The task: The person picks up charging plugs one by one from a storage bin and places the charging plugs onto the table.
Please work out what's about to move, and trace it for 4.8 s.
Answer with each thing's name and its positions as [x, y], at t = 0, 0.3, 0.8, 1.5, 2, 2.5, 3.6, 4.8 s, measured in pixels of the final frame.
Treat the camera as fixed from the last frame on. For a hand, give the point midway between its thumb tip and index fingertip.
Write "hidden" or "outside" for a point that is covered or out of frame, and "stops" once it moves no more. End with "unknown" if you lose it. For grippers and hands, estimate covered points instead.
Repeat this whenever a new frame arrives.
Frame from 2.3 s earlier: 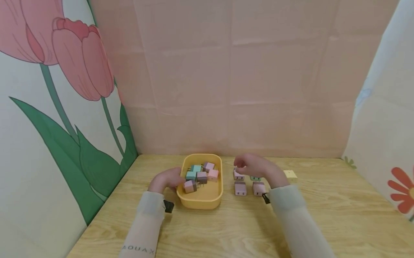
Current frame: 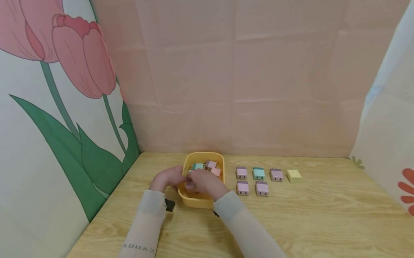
purple charging plug: [190, 186] [194, 189] [202, 191] [202, 190] [203, 190] stops
right hand: [200, 187] [203, 189] [211, 191] [209, 191] [209, 191] [210, 188] stops

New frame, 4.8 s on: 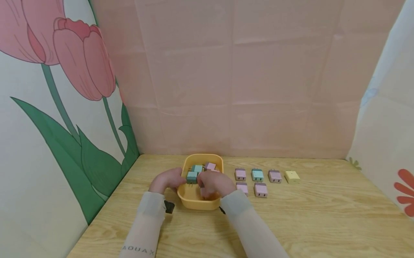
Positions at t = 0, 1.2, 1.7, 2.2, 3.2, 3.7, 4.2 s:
purple charging plug: [204, 193] [207, 180] [216, 171] [233, 167] [275, 175] [277, 179] [280, 184]
right hand: [212, 191] [214, 180] [223, 174] [242, 170] [282, 177] [286, 180] [291, 184]

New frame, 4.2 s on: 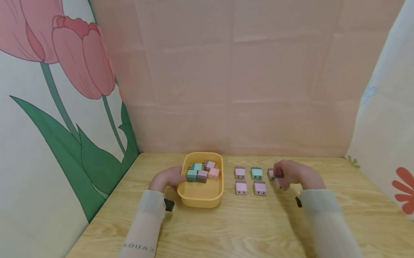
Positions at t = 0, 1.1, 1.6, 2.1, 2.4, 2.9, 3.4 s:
right hand: [290, 183] [288, 185] [287, 186] [287, 186] [287, 186] [285, 183] [278, 176]

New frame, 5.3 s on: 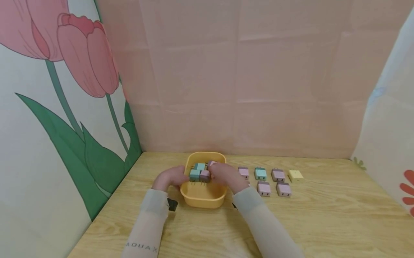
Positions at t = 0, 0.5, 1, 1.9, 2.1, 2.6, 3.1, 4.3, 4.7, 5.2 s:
right hand: [224, 177] [223, 180] [222, 180] [223, 183] [219, 186] stops

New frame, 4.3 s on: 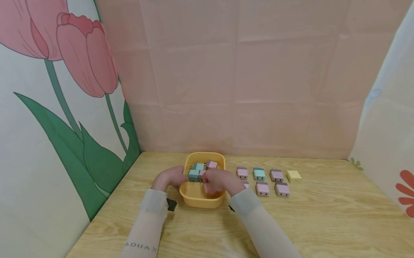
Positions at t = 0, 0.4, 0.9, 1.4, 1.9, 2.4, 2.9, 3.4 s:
pink charging plug: [208, 188] [208, 188] [208, 186] [209, 183] [213, 178] [218, 173] [226, 170] [239, 169]
right hand: [216, 190] [216, 189] [217, 187] [216, 185] [222, 179] [227, 175] [235, 173] [247, 172]

